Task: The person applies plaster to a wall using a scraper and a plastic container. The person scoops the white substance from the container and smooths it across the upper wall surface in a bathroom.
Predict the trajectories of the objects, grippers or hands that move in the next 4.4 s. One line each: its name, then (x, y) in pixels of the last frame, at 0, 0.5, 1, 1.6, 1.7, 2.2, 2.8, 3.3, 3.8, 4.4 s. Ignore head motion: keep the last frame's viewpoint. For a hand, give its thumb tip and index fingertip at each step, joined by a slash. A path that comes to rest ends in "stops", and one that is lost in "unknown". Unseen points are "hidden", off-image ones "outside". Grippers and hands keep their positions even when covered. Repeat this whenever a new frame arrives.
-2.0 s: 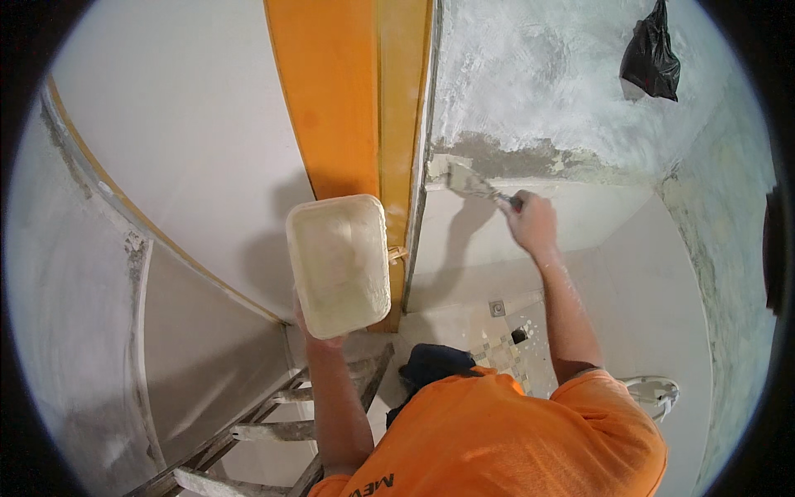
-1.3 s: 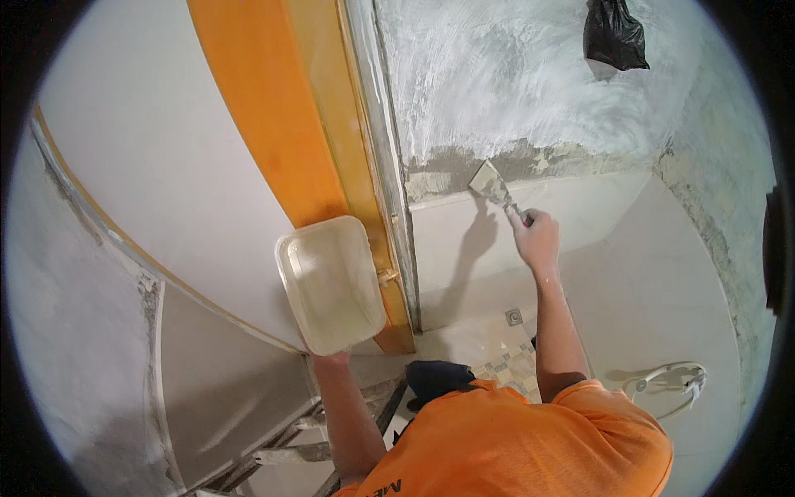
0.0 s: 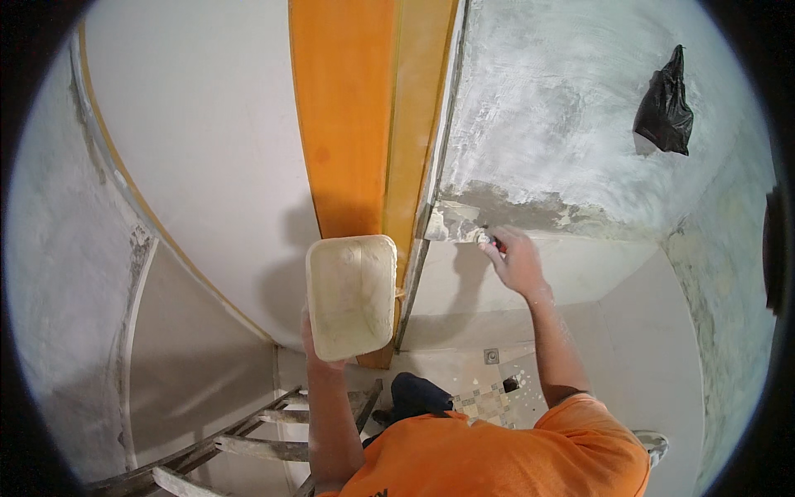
cream plastic plaster container: (352, 296) (349, 304) (349, 300) (417, 277) (429, 272) (487, 251) (544, 209) (530, 263) (480, 261) (453, 257)
metal scraper with grey and red handle: (477, 234) (547, 236) (462, 236) (581, 248) (589, 247) (528, 295) (582, 321) (599, 302) (544, 265) (497, 316)
left hand: (310, 306)/(329, 288) (311, 319)/(323, 300) (322, 319)/(329, 294) unknown
right hand: (484, 245)/(491, 237) (547, 242)/(560, 251) (474, 248)/(482, 248) (586, 261)/(592, 274) (591, 262)/(596, 276) (541, 303)/(533, 325) (586, 339)/(578, 352) (603, 315)/(590, 321) (555, 290)/(548, 290) (506, 328)/(497, 346)

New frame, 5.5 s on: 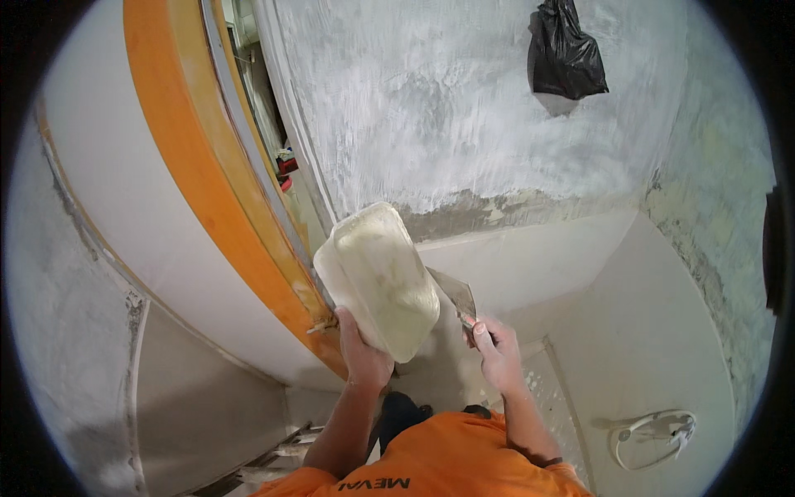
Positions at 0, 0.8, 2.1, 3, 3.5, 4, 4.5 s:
cream plastic plaster container: (376, 281) (346, 298) (407, 336) (357, 293) (366, 317) (397, 334) (389, 320)
metal scraper with grey and red handle: (462, 306) (451, 329) (469, 326) (476, 321) (470, 334) (469, 324) (491, 296)
left hand: (335, 309)/(364, 287) (363, 340)/(342, 315) (403, 348)/(395, 322) (372, 332)/(354, 294) (366, 334)/(334, 290) (405, 361)/(376, 308) (394, 348)/(371, 303)
right hand: (477, 324)/(462, 324) (462, 346)/(450, 349) (479, 341)/(466, 357) (487, 349)/(483, 330) (492, 366)/(492, 336) (484, 354)/(488, 325) (496, 328)/(499, 308)

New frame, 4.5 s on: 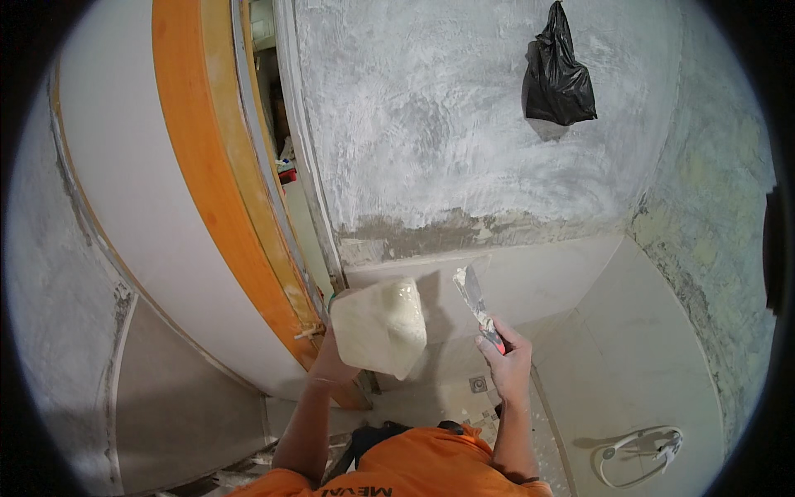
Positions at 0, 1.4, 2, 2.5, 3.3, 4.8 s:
cream plastic plaster container: (379, 327) (326, 302) (321, 297) (351, 295) (356, 289) (348, 293)
metal scraper with grey and red handle: (478, 308) (462, 281) (430, 261) (515, 284) (468, 305) (449, 259)
left hand: (382, 354)/(362, 309) (347, 334)/(325, 305) (342, 326)/(322, 297) (367, 326)/(348, 297) (373, 333)/(356, 306) (368, 324)/(347, 292)
right hand: (482, 339)/(485, 320) (466, 299)/(466, 302) (444, 275)/(445, 287) (510, 303)/(507, 307) (473, 327)/(470, 324) (460, 275)/(463, 283)

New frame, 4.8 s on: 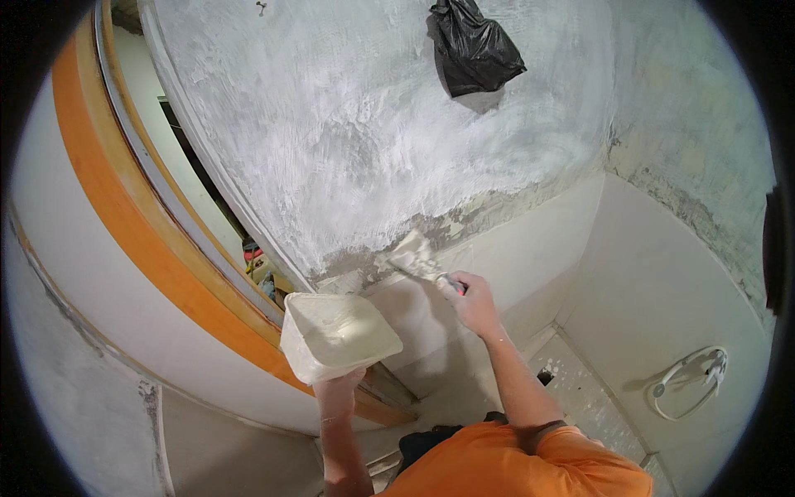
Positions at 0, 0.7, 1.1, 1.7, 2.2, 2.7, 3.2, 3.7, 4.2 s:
cream plastic plaster container: (337, 334) (350, 335) (349, 334) (328, 331) (339, 331) (366, 332) (383, 334) (405, 343) (410, 343)
metal scraper with grey and red handle: (426, 267) (423, 305) (434, 339) (447, 322) (445, 337) (441, 331) (452, 337) (448, 347) (450, 354)
left hand: (364, 358)/(336, 333) (377, 366)/(350, 342) (381, 371)/(362, 351) (356, 368)/(341, 339) (334, 365)/(334, 335) (326, 345)/(349, 328) (342, 341)/(366, 331) (364, 346)/(390, 346) (359, 345)/(387, 339)
right hand: (441, 280)/(449, 285) (446, 305)/(429, 344) (454, 349)/(442, 363) (466, 331)/(473, 333) (469, 362)/(474, 353) (486, 347)/(483, 325) (496, 323)/(492, 311) (476, 326)/(485, 319) (482, 324)/(486, 321)

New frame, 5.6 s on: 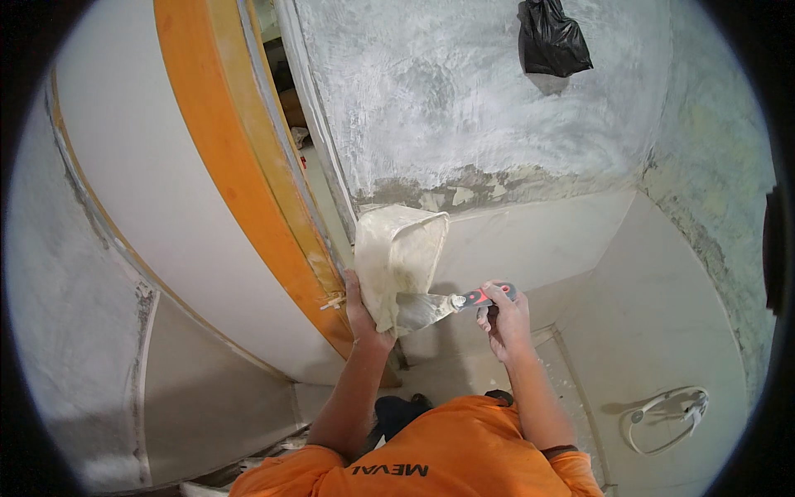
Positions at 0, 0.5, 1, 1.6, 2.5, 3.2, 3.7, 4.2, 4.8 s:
cream plastic plaster container: (396, 263) (390, 260) (363, 258) (352, 267) (356, 264) (352, 269) (357, 271) (355, 266) (362, 267)
metal scraper with grey and red handle: (447, 304) (421, 328) (496, 246) (486, 223) (525, 239) (502, 230) (553, 222) (501, 219) (527, 195)
left hand: (349, 272)/(372, 256) (344, 272)/(369, 251) (321, 270)/(343, 248) (317, 273)/(336, 256) (321, 272)/(339, 256) (317, 272)/(336, 257) (321, 275)/(340, 260) (322, 269)/(341, 257) (327, 271)/(346, 258)
right hand: (487, 285)/(485, 291) (452, 330)/(440, 333) (503, 256)/(491, 263) (494, 237)/(494, 256) (525, 251)/(529, 270) (509, 243)/(514, 248) (555, 239)/(558, 249) (498, 228)/(495, 243) (517, 215)/(522, 223)

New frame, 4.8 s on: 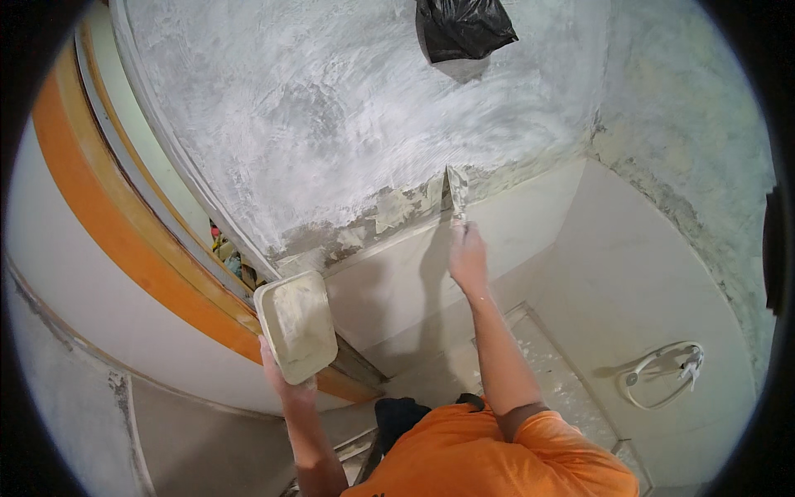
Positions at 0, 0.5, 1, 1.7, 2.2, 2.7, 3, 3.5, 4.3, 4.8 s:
cream plastic plaster container: (296, 326) (279, 331) (267, 341) (267, 340) (247, 350) (250, 345) (237, 353) (222, 373) (235, 376) (294, 366)
metal scraper with grey and red handle: (458, 200) (359, 299) (403, 240) (456, 243) (319, 325) (426, 254) (370, 232) (338, 284) (316, 277) (402, 300)
left hand: (262, 340)/(278, 320) (257, 343)/(264, 324) (237, 351)/(249, 329) (238, 353)/(248, 332) (225, 359)/(231, 336) (225, 368)/(235, 341) (216, 374)/(222, 353) (202, 390)/(209, 372) (204, 390)/(215, 373) (233, 365)/(260, 351)
right hand: (450, 227)/(459, 232) (372, 326)/(380, 311) (382, 269)/(385, 268) (444, 271)/(447, 270) (330, 358)/(337, 337) (413, 291)/(420, 288) (341, 269)/(362, 256) (344, 322)/(359, 308) (323, 300)/(334, 300) (417, 307)/(404, 338)

